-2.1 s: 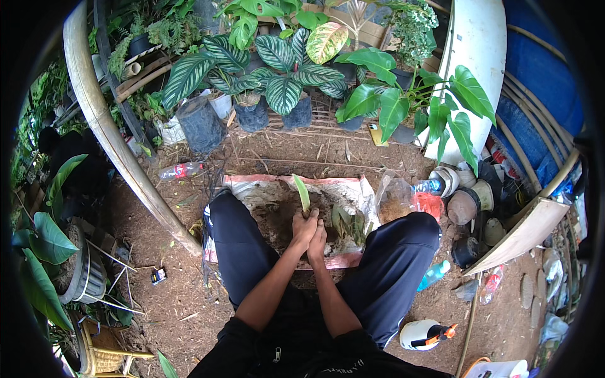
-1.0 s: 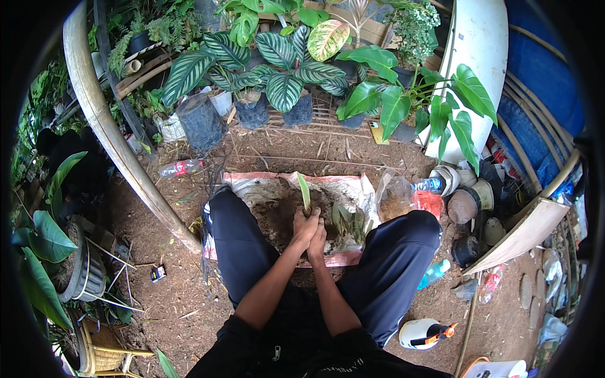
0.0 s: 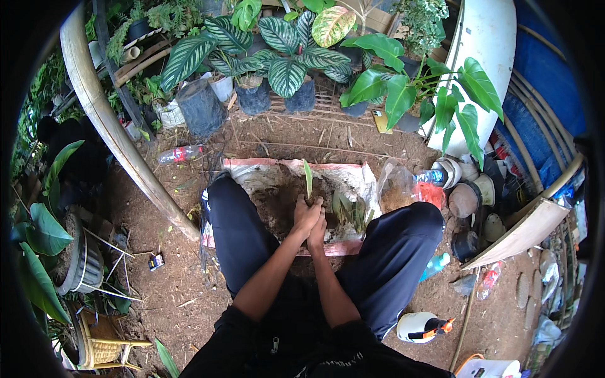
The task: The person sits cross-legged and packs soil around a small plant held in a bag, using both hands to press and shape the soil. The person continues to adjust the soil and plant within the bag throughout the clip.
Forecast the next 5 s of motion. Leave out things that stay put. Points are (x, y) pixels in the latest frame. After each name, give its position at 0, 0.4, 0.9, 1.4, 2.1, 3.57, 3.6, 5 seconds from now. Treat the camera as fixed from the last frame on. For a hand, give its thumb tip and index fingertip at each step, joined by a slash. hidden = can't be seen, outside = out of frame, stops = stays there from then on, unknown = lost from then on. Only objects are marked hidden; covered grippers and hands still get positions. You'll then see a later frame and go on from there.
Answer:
small green-leaved plant with soil ball: (309, 198) (312, 198) (314, 198) (315, 198) (315, 197) (322, 204) (322, 204) (320, 194)
left hand: (321, 197)/(315, 200) (322, 200)/(309, 199) (322, 201)/(309, 197) (321, 201)/(308, 197) (324, 201)/(309, 197) (329, 209)/(313, 200) (329, 210)/(313, 200) (319, 182)/(315, 196)
right hand: (321, 210)/(310, 208) (321, 212)/(309, 211) (313, 214)/(310, 210) (314, 212)/(310, 212) (315, 215)/(313, 209) (316, 219)/(314, 213) (315, 220)/(314, 213) (317, 209)/(324, 197)

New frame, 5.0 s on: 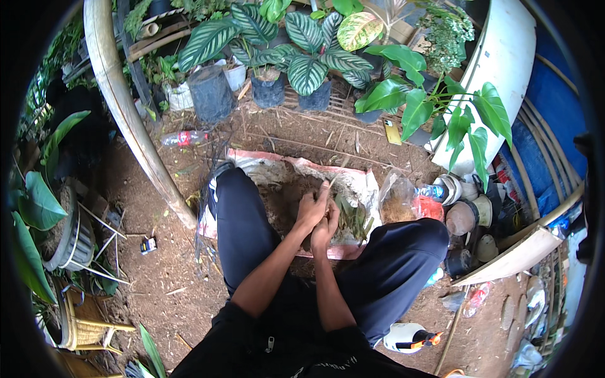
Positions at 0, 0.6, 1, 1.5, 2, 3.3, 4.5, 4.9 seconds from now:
small green-leaved plant with soil ball: (326, 197) (329, 196) (322, 194) (317, 195) (323, 194) (315, 192) stops
left hand: (327, 185)/(321, 197) (319, 187)/(326, 208) (310, 184)/(326, 199) (303, 185)/(323, 203) (324, 190)/(327, 200) (318, 192)/(321, 198) stops

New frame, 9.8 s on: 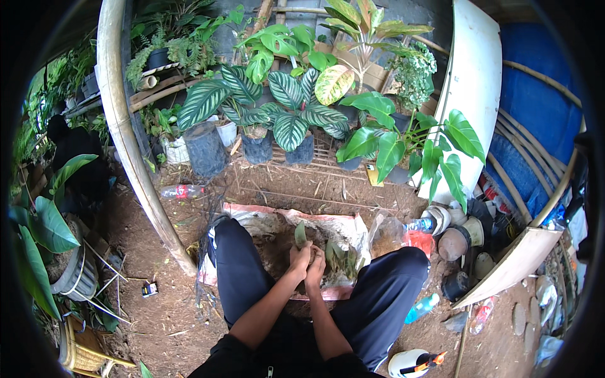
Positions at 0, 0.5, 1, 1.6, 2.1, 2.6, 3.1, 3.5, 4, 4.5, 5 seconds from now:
small green-leaved plant with soil ball: (302, 243) (303, 244) (302, 243) (302, 243) (303, 244) (302, 243) (303, 243) (304, 242) (305, 240) (306, 239) (316, 235)
left hand: (309, 241)/(309, 244) (310, 241)/(309, 243) (310, 242)/(308, 244) (310, 241)/(309, 245) (310, 241)/(309, 244) (311, 241)/(310, 243) (311, 242)/(308, 243) (311, 240)/(310, 242) (309, 236)/(312, 244) (307, 236)/(312, 244) (321, 237)/(323, 243)

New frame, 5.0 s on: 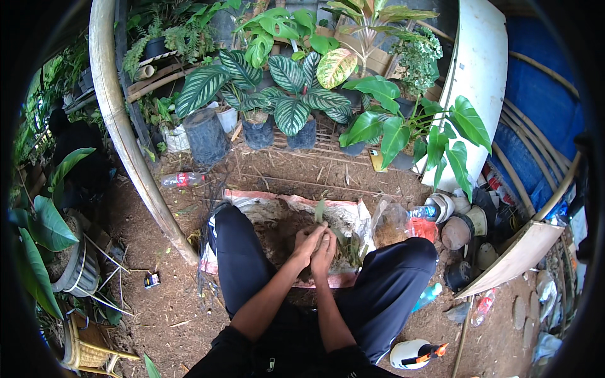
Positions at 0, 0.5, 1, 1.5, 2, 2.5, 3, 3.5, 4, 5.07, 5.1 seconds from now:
small green-leaved plant with soil ball: (319, 222) (315, 225) (309, 223) (298, 222) (299, 222) (301, 224) (300, 224) (299, 226) stops
left hand: (324, 224)/(325, 230) (317, 226)/(321, 233) (311, 224)/(315, 233) (298, 215)/(304, 221) (299, 214)/(306, 221) (300, 215)/(307, 222) (301, 214)/(308, 221) (302, 220)/(307, 227) (302, 222)/(307, 228) (301, 226)/(305, 233) (302, 226)/(306, 233)
right hand: (328, 235)/(324, 229) (320, 236)/(320, 230) (318, 236)/(318, 230) (305, 252)/(303, 249) (295, 268)/(294, 268) (291, 274)/(295, 278) (293, 275)/(294, 277) (293, 273)/(296, 275) (301, 268)/(311, 257) (304, 276)/(314, 268) (304, 276)/(314, 269)

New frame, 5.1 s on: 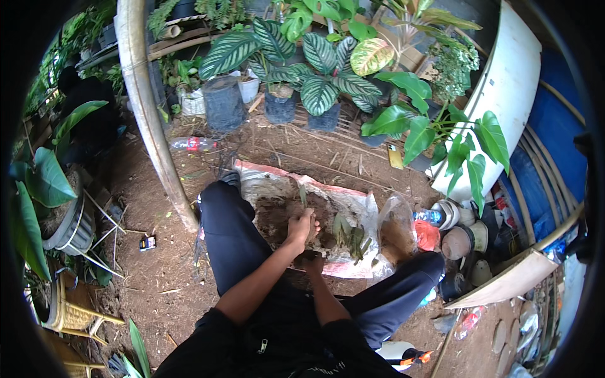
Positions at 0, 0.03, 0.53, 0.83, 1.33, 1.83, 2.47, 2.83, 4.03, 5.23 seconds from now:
small green-leaved plant with soil ball: (307, 213) (309, 213) (316, 216) (316, 216) (316, 215) (316, 215) (317, 217) (317, 217) (321, 221) (326, 227)
left hand: (312, 208)/(314, 216) (313, 208)/(315, 216) (322, 212)/(323, 219) (322, 213)/(323, 219) (322, 212)/(324, 219) (323, 213)/(324, 219) (323, 214)/(324, 221) (324, 215)/(325, 222) (330, 220)/(328, 226) (337, 228)/(328, 233)

